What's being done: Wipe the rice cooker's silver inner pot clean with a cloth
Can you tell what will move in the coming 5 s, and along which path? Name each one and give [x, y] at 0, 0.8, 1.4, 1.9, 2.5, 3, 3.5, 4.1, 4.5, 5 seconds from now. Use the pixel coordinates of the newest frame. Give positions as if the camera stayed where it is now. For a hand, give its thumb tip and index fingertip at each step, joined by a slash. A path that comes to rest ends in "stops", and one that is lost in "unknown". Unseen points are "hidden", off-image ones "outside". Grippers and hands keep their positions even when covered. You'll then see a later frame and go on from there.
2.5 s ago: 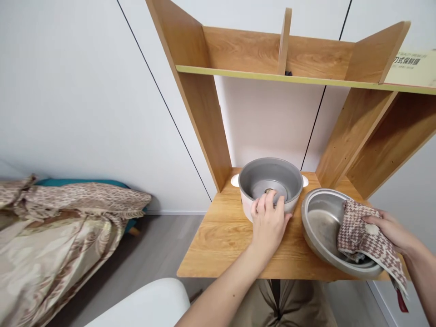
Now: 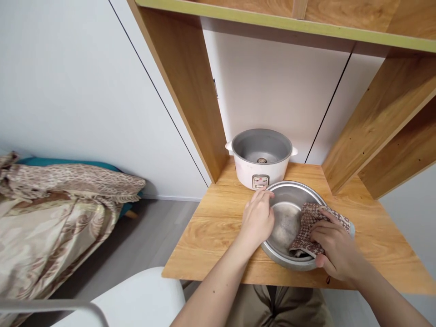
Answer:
brown and white patterned cloth: [315, 228] [307, 249] [275, 246] [274, 246] [277, 250] [278, 248] [272, 246] stops
left hand: [265, 209]/[276, 198] [259, 213]/[275, 198] [259, 211]/[270, 187] [260, 209]/[272, 189] [261, 209]/[271, 188] [260, 209]/[271, 187] [261, 211]/[273, 187] [261, 208]/[272, 187] [262, 209]/[273, 186] [260, 211]/[267, 187]
right hand: [316, 264]/[312, 255] [309, 276]/[309, 256] [267, 275]/[277, 262] [269, 272]/[276, 265] [273, 277]/[280, 267] [279, 274]/[286, 266] [270, 264]/[273, 260] [276, 263]/[274, 262] [270, 261]/[269, 260] [275, 267]/[277, 263]

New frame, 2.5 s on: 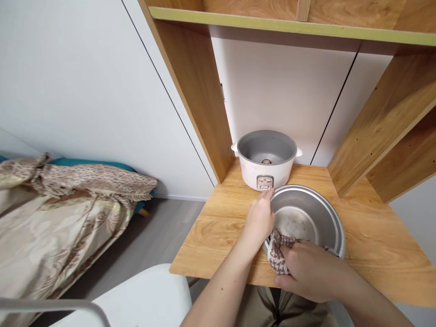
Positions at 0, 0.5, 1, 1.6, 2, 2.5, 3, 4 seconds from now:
brown and white patterned cloth: [281, 251] [282, 249] [276, 246] [276, 248] [273, 245] [275, 247] [272, 246] [281, 253]
right hand: [277, 278]/[283, 268] [282, 275]/[290, 268] [274, 265]/[277, 261] [280, 264]/[278, 263] [273, 262]/[272, 260] [279, 268]/[280, 264] [274, 266]/[273, 263] [286, 276]/[283, 266]

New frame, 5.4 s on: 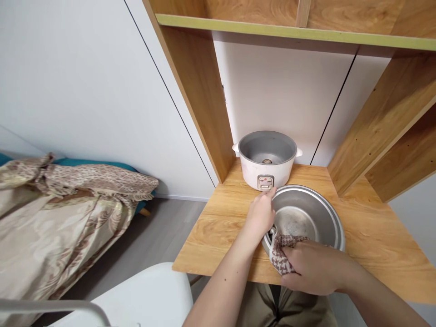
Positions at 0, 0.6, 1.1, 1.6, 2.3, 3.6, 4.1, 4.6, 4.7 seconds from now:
right hand: [285, 279]/[288, 273] [278, 272]/[287, 274] [275, 269]/[285, 272] [280, 276]/[292, 276] [280, 276]/[291, 275] [278, 275]/[291, 271] [277, 276]/[297, 271] [280, 275]/[295, 270] [280, 275]/[295, 269]

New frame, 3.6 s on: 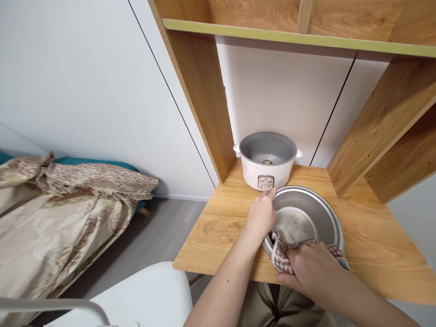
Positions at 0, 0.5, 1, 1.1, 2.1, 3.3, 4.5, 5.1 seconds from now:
right hand: [277, 274]/[290, 270] [276, 275]/[296, 270] [279, 274]/[294, 269] [279, 274]/[294, 268] [277, 277]/[295, 274] [273, 285]/[297, 269] stops

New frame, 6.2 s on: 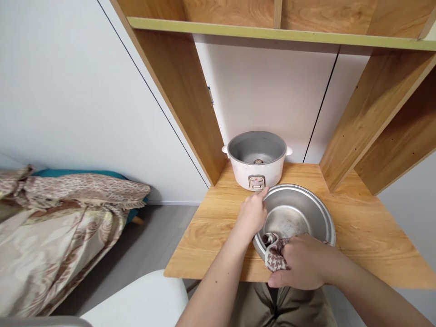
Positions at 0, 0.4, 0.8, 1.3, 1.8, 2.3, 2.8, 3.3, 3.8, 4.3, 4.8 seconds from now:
brown and white patterned cloth: [275, 254] [279, 256] [277, 255] [278, 256] [277, 257] [274, 257] [266, 252] [268, 255] [271, 257] stops
right hand: [265, 285]/[291, 272] [266, 288]/[290, 264] [268, 281]/[290, 273] [266, 284]/[289, 265] [264, 287]/[287, 267] [263, 285]/[288, 271] [258, 288]/[279, 269] [260, 291]/[281, 271] [267, 299]/[285, 271] stops

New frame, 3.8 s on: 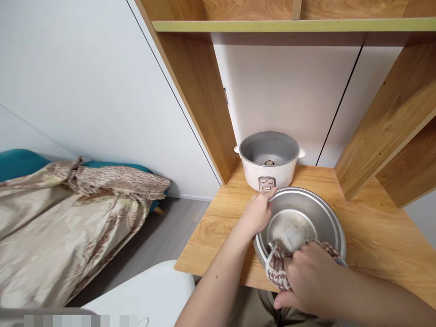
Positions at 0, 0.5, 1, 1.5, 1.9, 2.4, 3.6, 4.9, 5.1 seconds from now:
right hand: [272, 311]/[293, 283] [271, 309]/[292, 281] [270, 309]/[292, 282] [270, 313]/[291, 281] [274, 319]/[295, 283] [274, 319]/[295, 283] outside/[298, 281] unknown

